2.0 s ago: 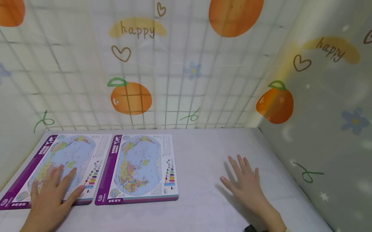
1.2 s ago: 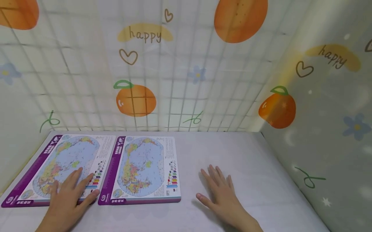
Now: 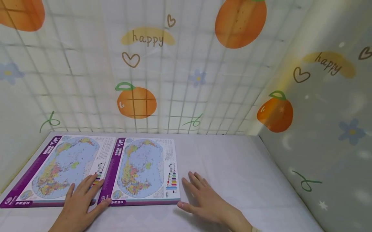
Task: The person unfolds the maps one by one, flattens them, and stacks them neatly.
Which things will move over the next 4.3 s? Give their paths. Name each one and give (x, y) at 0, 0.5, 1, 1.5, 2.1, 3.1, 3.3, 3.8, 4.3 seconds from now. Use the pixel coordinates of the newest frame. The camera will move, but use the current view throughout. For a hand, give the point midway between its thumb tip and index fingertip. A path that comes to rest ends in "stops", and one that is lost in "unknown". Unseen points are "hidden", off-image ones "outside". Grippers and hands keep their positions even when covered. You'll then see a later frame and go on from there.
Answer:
folding world map with purple edge: (144, 169) (144, 169) (144, 168) (143, 168) (143, 168) (148, 166) (153, 164) (160, 163) (172, 163)
right hand: (192, 187) (186, 182) (186, 182) (186, 180) (187, 180) (194, 177) (199, 176) (209, 176) (224, 175)

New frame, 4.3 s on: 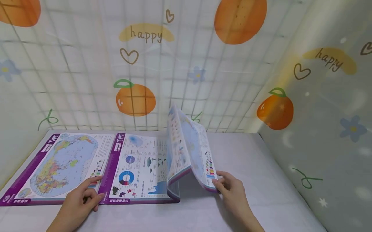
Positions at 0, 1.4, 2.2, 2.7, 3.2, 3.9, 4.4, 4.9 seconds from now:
folding world map with purple edge: (171, 161) (197, 158) (202, 161) (202, 163) (202, 165) stops
right hand: (224, 173) (267, 172) (286, 174) (290, 175) (295, 179) (299, 182) (297, 181) (287, 177)

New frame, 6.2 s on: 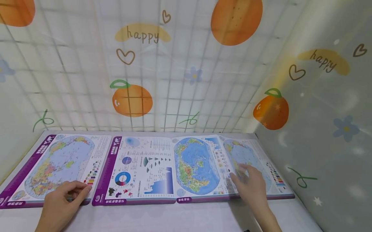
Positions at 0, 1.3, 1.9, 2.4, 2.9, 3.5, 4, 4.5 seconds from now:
left hand: (107, 184) (100, 181) (93, 180) (81, 179) (65, 179) (54, 179) (49, 181) (42, 183)
right hand: (245, 167) (185, 172) (161, 177) (147, 183) (136, 189) (124, 197) (113, 200) (103, 202)

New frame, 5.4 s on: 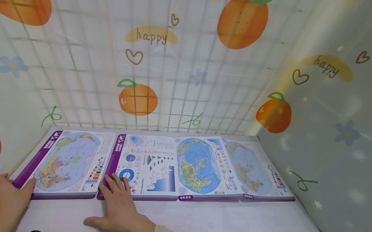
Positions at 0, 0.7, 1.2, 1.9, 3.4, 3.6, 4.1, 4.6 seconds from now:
folding world map with purple edge: (66, 162) (69, 163) (72, 165) (83, 165) (102, 165) (105, 164) (110, 163) (115, 164)
left hand: (37, 175) (43, 176) (48, 176) (59, 173) (79, 174) (82, 174) (89, 174) (94, 175)
right hand: (107, 196) (108, 195) (114, 193) (125, 193) (146, 190) (148, 190) (155, 190) (158, 189)

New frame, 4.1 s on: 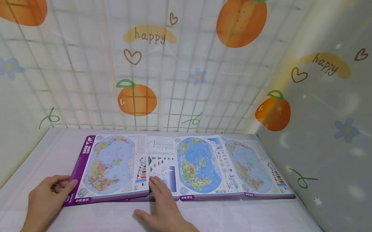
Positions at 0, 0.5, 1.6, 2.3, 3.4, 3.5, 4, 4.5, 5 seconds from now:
folding world map with purple edge: (110, 165) (115, 165) (125, 165) (129, 165) (136, 165) (136, 165) (139, 165) stops
left hand: (89, 177) (94, 177) (108, 179) (112, 180) (118, 181) (118, 181) (120, 181) stops
right hand: (156, 190) (159, 190) (169, 188) (174, 188) (180, 187) (181, 187) (183, 188) (186, 189) (187, 189)

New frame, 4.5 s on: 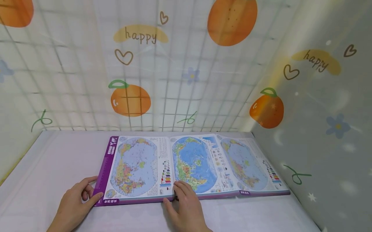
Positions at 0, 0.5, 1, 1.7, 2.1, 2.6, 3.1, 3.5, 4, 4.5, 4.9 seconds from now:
folding world map with purple edge: (136, 168) (136, 167) (136, 166) (137, 165) (140, 163) (144, 160) (150, 159) (153, 157) (159, 156) (166, 156) (173, 156)
right hand: (181, 189) (182, 189) (182, 190) (184, 191) (187, 187) (193, 182) (200, 179) (204, 178) (213, 175) (226, 172) (233, 172)

